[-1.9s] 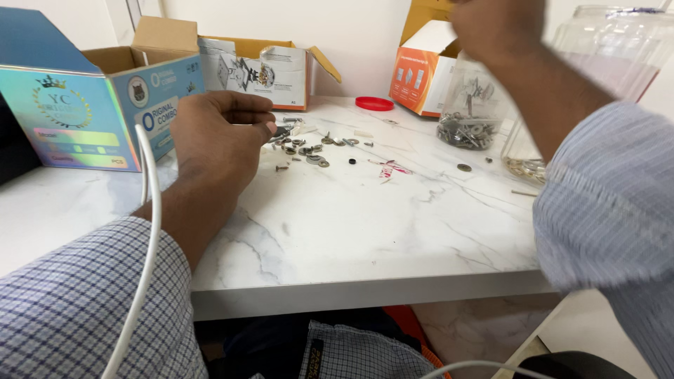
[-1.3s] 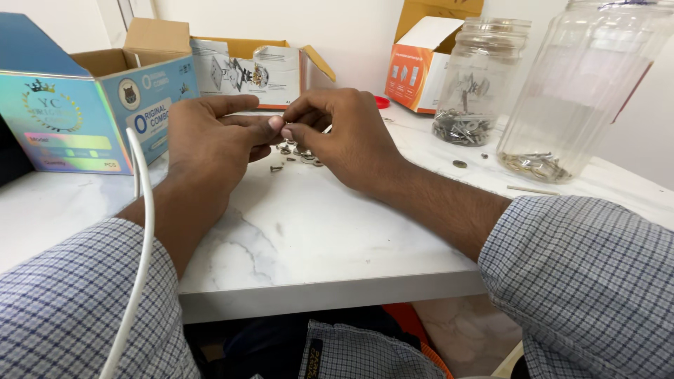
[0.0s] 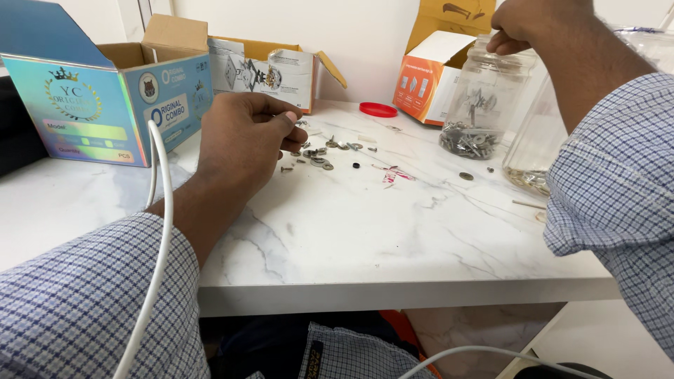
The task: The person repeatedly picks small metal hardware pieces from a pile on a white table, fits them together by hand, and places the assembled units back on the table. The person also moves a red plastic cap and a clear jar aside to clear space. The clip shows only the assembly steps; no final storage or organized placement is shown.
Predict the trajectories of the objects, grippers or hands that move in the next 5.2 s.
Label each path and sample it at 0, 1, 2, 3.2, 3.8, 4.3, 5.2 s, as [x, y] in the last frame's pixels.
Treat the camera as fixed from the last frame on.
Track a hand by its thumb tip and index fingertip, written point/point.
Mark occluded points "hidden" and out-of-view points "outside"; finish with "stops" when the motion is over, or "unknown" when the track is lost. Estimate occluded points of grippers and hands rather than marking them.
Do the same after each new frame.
bunch of small metal screws: hidden [306, 140] hidden [311, 112] [303, 110] [321, 176] hidden
left hand: [290, 115]/[295, 116] [313, 149]/[267, 110] [305, 153]/[280, 147] [300, 125]/[274, 93] [289, 102]/[282, 106] [269, 107]/[271, 112] [269, 112]/[271, 112]
right hand: [498, 16]/[502, 29] [304, 148]/[296, 140] [311, 151]/[303, 139] [322, 102]/[315, 101] [312, 101]/[306, 97] [326, 154]/[314, 148] [483, 11]/[487, 6]

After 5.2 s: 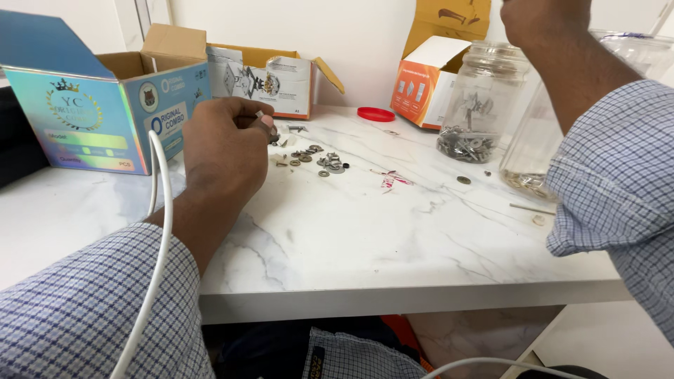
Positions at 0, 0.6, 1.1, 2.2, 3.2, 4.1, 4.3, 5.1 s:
left hand: [266, 119]/[268, 118] [249, 111]/[219, 73] [285, 131]/[243, 79] [253, 134]/[256, 112] [284, 161]/[263, 134] [260, 157]/[244, 129] [250, 153]/[240, 126] [258, 163]/[247, 137]
right hand: [477, 19]/[481, 14] [403, 34]/[404, 28] [281, 125]/[287, 134] outside/[323, 5] [317, 169]/[303, 156] [312, 143]/[318, 128] [277, 182]/[291, 141] [315, 170]/[303, 169]

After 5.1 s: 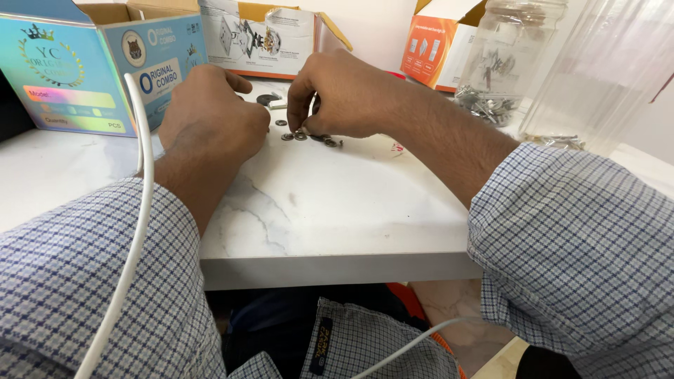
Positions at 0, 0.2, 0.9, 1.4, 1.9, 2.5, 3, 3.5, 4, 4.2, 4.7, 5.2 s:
small silver screw: hidden [297, 127] [290, 47] [325, 50] hidden hidden hidden hidden hidden hidden hidden hidden
left hand: [250, 122]/[239, 93] [259, 117]/[253, 94] [281, 55]/[276, 45] [296, 82]/[289, 75] [294, 84]/[288, 82] [277, 78]/[270, 78] [235, 90]/[240, 81] [262, 110]/[211, 45] [263, 119]/[223, 68] [268, 119]/[223, 65] [266, 125]/[247, 87] [266, 78]/[260, 54]
right hand: [313, 129]/[299, 128] [310, 125]/[305, 122] [302, 40]/[296, 49] [338, 51]/[334, 44] outside outside [331, 105]/[349, 83] [275, 126]/[271, 113] [293, 137]/[279, 116] [295, 123]/[271, 113] [297, 112]/[291, 108] [278, 68]/[273, 58]

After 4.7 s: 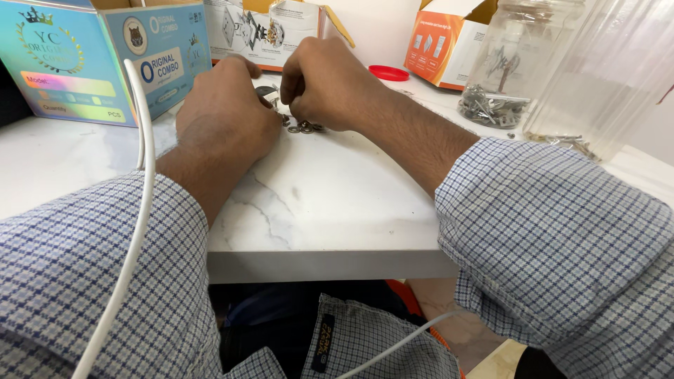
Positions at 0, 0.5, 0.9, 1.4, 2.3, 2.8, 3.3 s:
stack of metal washers: hidden [271, 60] [268, 51] [268, 50] [265, 42] [266, 44] [261, 37]
left hand: [267, 119]/[248, 80] [269, 72]/[263, 47] [255, 53]/[256, 34] [258, 57]/[255, 42] [258, 47]/[254, 51] [252, 44]/[249, 45] [249, 33]/[244, 42]
right hand: [298, 106]/[292, 102] [280, 61]/[275, 51] [285, 50]/[274, 41] [284, 47]/[275, 33] [278, 45]/[273, 34] [280, 50]/[261, 39] [282, 36]/[272, 37]

